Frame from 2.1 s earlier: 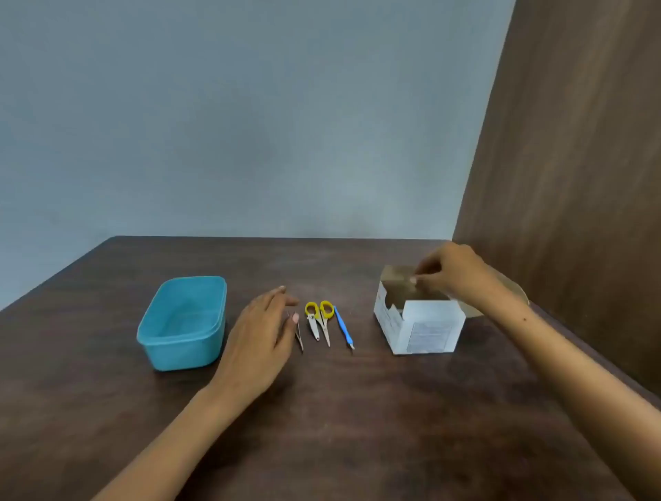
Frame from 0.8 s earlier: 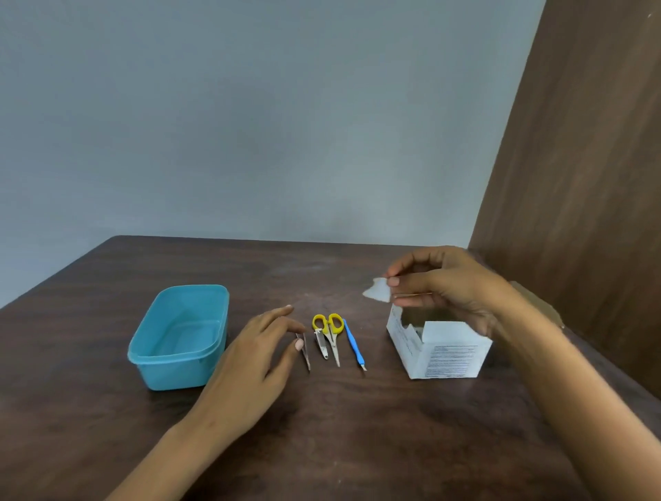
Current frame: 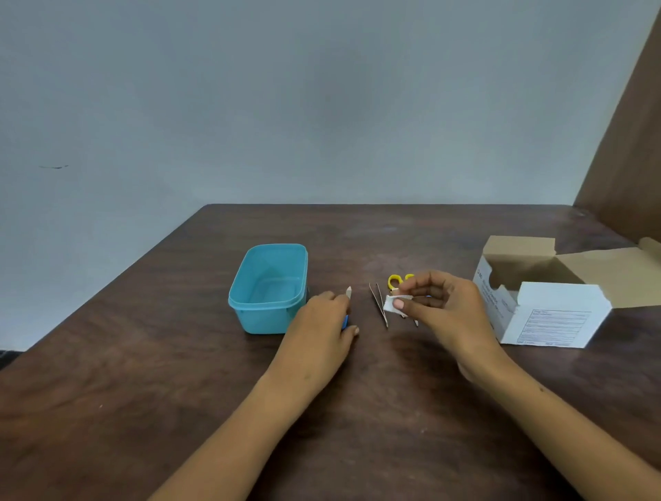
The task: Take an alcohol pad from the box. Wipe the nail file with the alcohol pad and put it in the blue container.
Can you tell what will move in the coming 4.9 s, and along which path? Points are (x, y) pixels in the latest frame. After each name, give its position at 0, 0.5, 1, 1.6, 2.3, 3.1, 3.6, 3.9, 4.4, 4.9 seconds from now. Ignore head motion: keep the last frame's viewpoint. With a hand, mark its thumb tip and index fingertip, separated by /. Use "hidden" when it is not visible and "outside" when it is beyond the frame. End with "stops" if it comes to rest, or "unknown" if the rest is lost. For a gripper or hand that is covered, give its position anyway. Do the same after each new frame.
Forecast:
white alcohol pad: (395, 305) (391, 309) (415, 278) (370, 290) (372, 285) (371, 284) (383, 284) (408, 263) (417, 267) (392, 278)
blue-handled nail file: (347, 308) (363, 301) (387, 281) (383, 276) (383, 279) (383, 273) (387, 288) (401, 282) (391, 289) (389, 298)
left hand: (360, 316)/(353, 307) (344, 299)/(353, 300) (362, 294)/(366, 286) (368, 294)/(369, 284) (371, 295)/(369, 283) (372, 292)/(366, 276) (379, 287)/(375, 276) (399, 305)/(386, 279) (386, 304)/(386, 303) (385, 312)/(386, 312)
right hand: (392, 304)/(400, 289) (389, 306)/(391, 299) (409, 277)/(416, 268) (384, 300)/(377, 290) (390, 295)/(382, 287) (390, 300)/(377, 285) (393, 286)/(389, 270) (405, 273)/(420, 255) (410, 273)/(411, 259) (408, 280)/(398, 269)

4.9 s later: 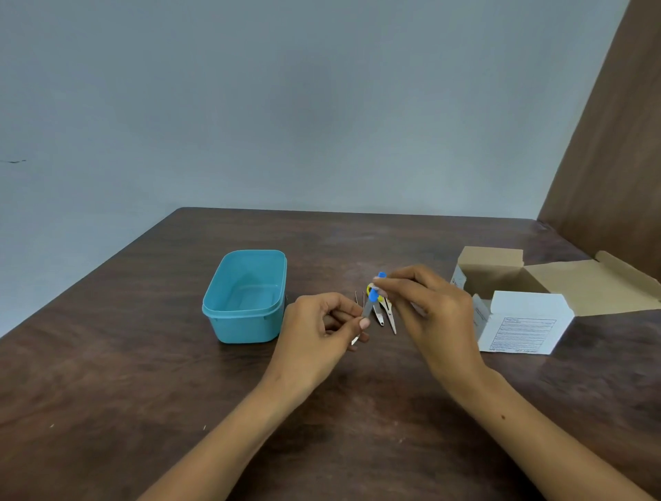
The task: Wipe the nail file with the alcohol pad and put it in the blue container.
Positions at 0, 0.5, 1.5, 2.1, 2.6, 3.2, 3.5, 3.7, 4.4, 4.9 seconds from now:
white alcohol pad: (372, 286) (361, 297) (403, 274) (397, 279) (393, 284) (386, 286) (385, 289) (405, 276) (388, 286) (383, 296)
blue-handled nail file: (369, 307) (363, 309) (368, 302) (364, 293) (369, 298) (374, 303) (373, 305) (378, 305) (367, 292) (378, 299)
left hand: (365, 320)/(366, 320) (359, 319)/(363, 317) (355, 315)/(361, 316) (356, 307)/(362, 306) (362, 312)/(366, 309) (365, 316)/(370, 314) (364, 318)/(370, 317) (367, 318)/(375, 316) (365, 307)/(358, 300) (378, 321)/(350, 308)
right hand: (387, 288)/(377, 278) (374, 302)/(364, 290) (408, 278)/(402, 269) (401, 282)/(396, 278) (391, 289)/(390, 278) (384, 294)/(383, 279) (380, 302)/(381, 278) (398, 285)/(405, 263) (382, 297)/(392, 273) (372, 305)/(382, 290)

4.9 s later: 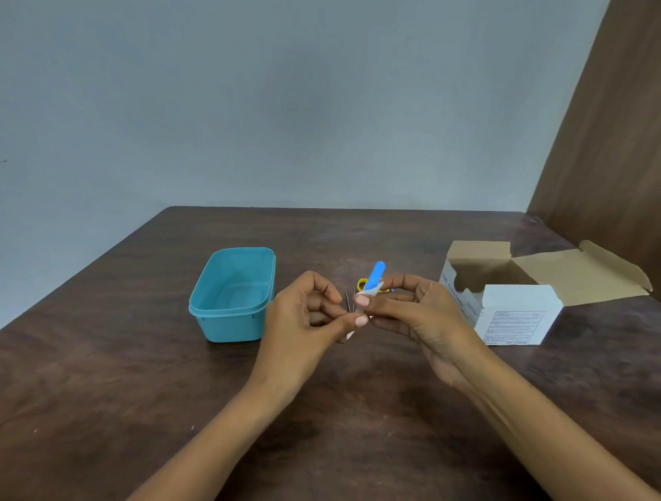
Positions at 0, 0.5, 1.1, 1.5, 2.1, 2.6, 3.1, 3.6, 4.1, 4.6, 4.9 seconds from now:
white alcohol pad: (371, 291) (366, 306) (364, 310) (362, 296) (381, 265) (361, 282) (364, 280) (365, 284) (359, 287) (383, 271) (394, 267)
blue-handled nail file: (366, 294) (364, 313) (365, 314) (367, 315) (369, 296) (362, 286) (362, 285) (364, 287) (360, 288) (363, 283) (371, 284)
left hand: (366, 316)/(338, 304) (363, 301)/(350, 293) (351, 290)/(348, 291) (349, 294)/(344, 286) (348, 295)/(343, 294) (345, 293)/(344, 279) (342, 291)/(342, 280) (340, 292)/(342, 282) (340, 293)/(340, 283) (341, 292)/(342, 284) (348, 296)/(355, 296)
right hand: (359, 300)/(370, 285) (357, 323)/(352, 312) (362, 328)/(361, 322) (364, 310)/(358, 308) (387, 270)/(382, 266) (370, 288)/(365, 283) (374, 284)/(368, 274) (373, 285)/(369, 281) (368, 290)/(361, 278) (393, 270)/(385, 266) (401, 265)/(399, 267)

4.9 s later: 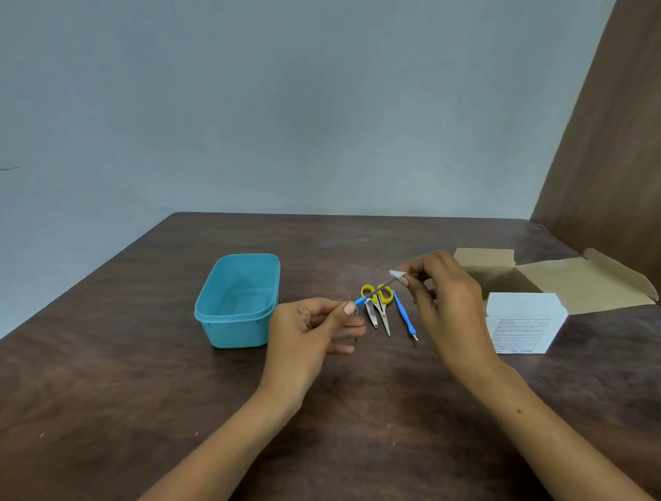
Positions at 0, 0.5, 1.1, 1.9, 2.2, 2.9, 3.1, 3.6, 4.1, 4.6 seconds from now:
white alcohol pad: (398, 275) (379, 277) (385, 277) (357, 296) (378, 284) (369, 292) (375, 290) (395, 267) (361, 293) (353, 301)
blue-handled nail file: (375, 291) (363, 288) (369, 292) (362, 294) (368, 295) (366, 287) (370, 286) (372, 284) (331, 249) (243, 273)
left hand: (352, 303)/(359, 304) (345, 296)/(355, 303) (350, 297)/(359, 309) (347, 296)/(358, 305) (349, 297)/(359, 308) (345, 296)/(356, 304) (348, 296)/(358, 306) (349, 296)/(358, 309) (311, 260)/(320, 266) (229, 266)/(223, 274)
right hand: (405, 272)/(403, 274) (388, 281)/(382, 269) (397, 278)/(392, 270) (373, 301)/(360, 285) (390, 286)/(383, 275) (366, 300)/(358, 301) (371, 298)/(364, 297) (391, 279)/(387, 276) (363, 296)/(360, 301) (357, 301)/(357, 309)

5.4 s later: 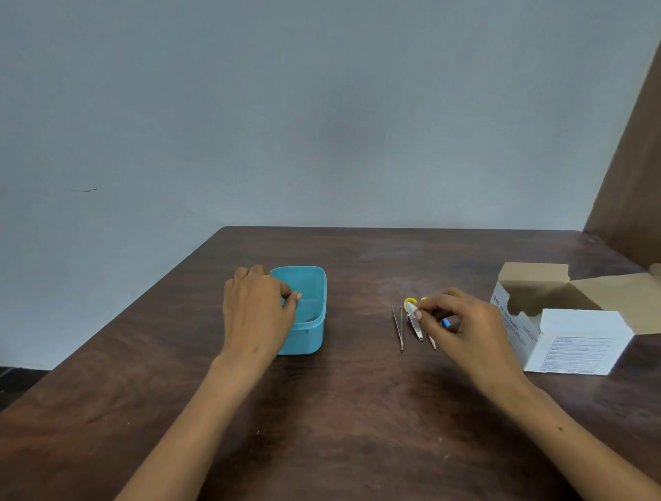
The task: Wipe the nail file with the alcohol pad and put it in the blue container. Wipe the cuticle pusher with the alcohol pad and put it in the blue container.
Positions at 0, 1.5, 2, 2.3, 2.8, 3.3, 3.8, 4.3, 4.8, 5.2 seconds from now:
white alcohol pad: (412, 309) (430, 305) (429, 304) (439, 304) (431, 303) (426, 304) (431, 292) (430, 294) (430, 294) (421, 301)
metal tweezers: (399, 327) (403, 325) (405, 315) (417, 303) (422, 300) (417, 294) (422, 307) stops
left hand: (296, 284)/(289, 286) (391, 334)/(395, 327) (381, 314)/(389, 310) (390, 312)/(390, 306) (410, 322)/(401, 308) (402, 315)/(397, 306) (411, 323)/(403, 308) (410, 321)/(403, 306) (409, 321)/(404, 307) (406, 316)/(400, 303)
right hand: (414, 310)/(412, 313) (436, 304)/(431, 305) (432, 308)/(432, 303) (443, 306)/(439, 304) (432, 306)/(436, 295) (432, 305)/(435, 300) (436, 301)/(435, 295) (439, 303)/(434, 294) (441, 303)/(434, 294) (429, 309)/(426, 302)

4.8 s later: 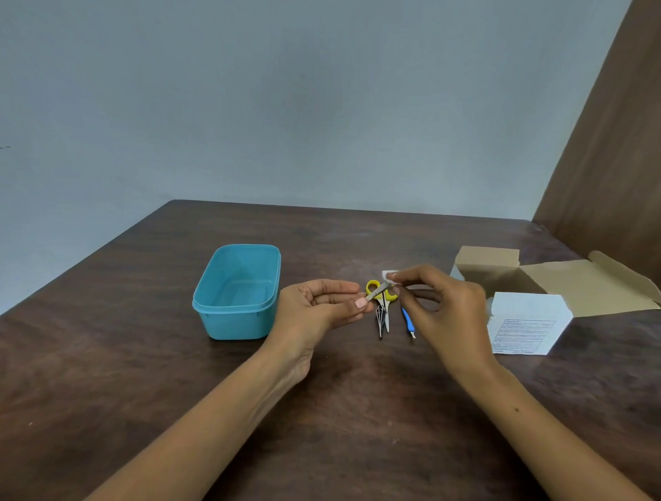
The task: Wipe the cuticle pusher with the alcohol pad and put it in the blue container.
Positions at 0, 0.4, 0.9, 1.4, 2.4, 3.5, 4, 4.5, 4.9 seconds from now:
white alcohol pad: (388, 277) (379, 283) (372, 292) (378, 284) (387, 284) (399, 272) (373, 287) (373, 285) hidden
metal tweezers: (380, 289) (381, 284) (385, 286) (375, 283) (383, 289) (383, 289) (377, 287) (375, 287) (374, 303)
left hand: (365, 305)/(361, 290) (362, 299)/(357, 286) (363, 297)/(357, 285) (378, 294)/(365, 280) (376, 300)/(390, 310) (371, 299)/(384, 312) (372, 296)/(384, 304) (370, 292)/(380, 305) (374, 290)/(374, 280)
right hand: (399, 286)/(392, 277) (387, 292)/(384, 285) (374, 298)/(374, 285) (374, 290)/(383, 277) (394, 285)/(397, 268) (411, 275)/(417, 256) (382, 294)/(385, 272) (382, 294)/(387, 269) (368, 304)/(397, 275)

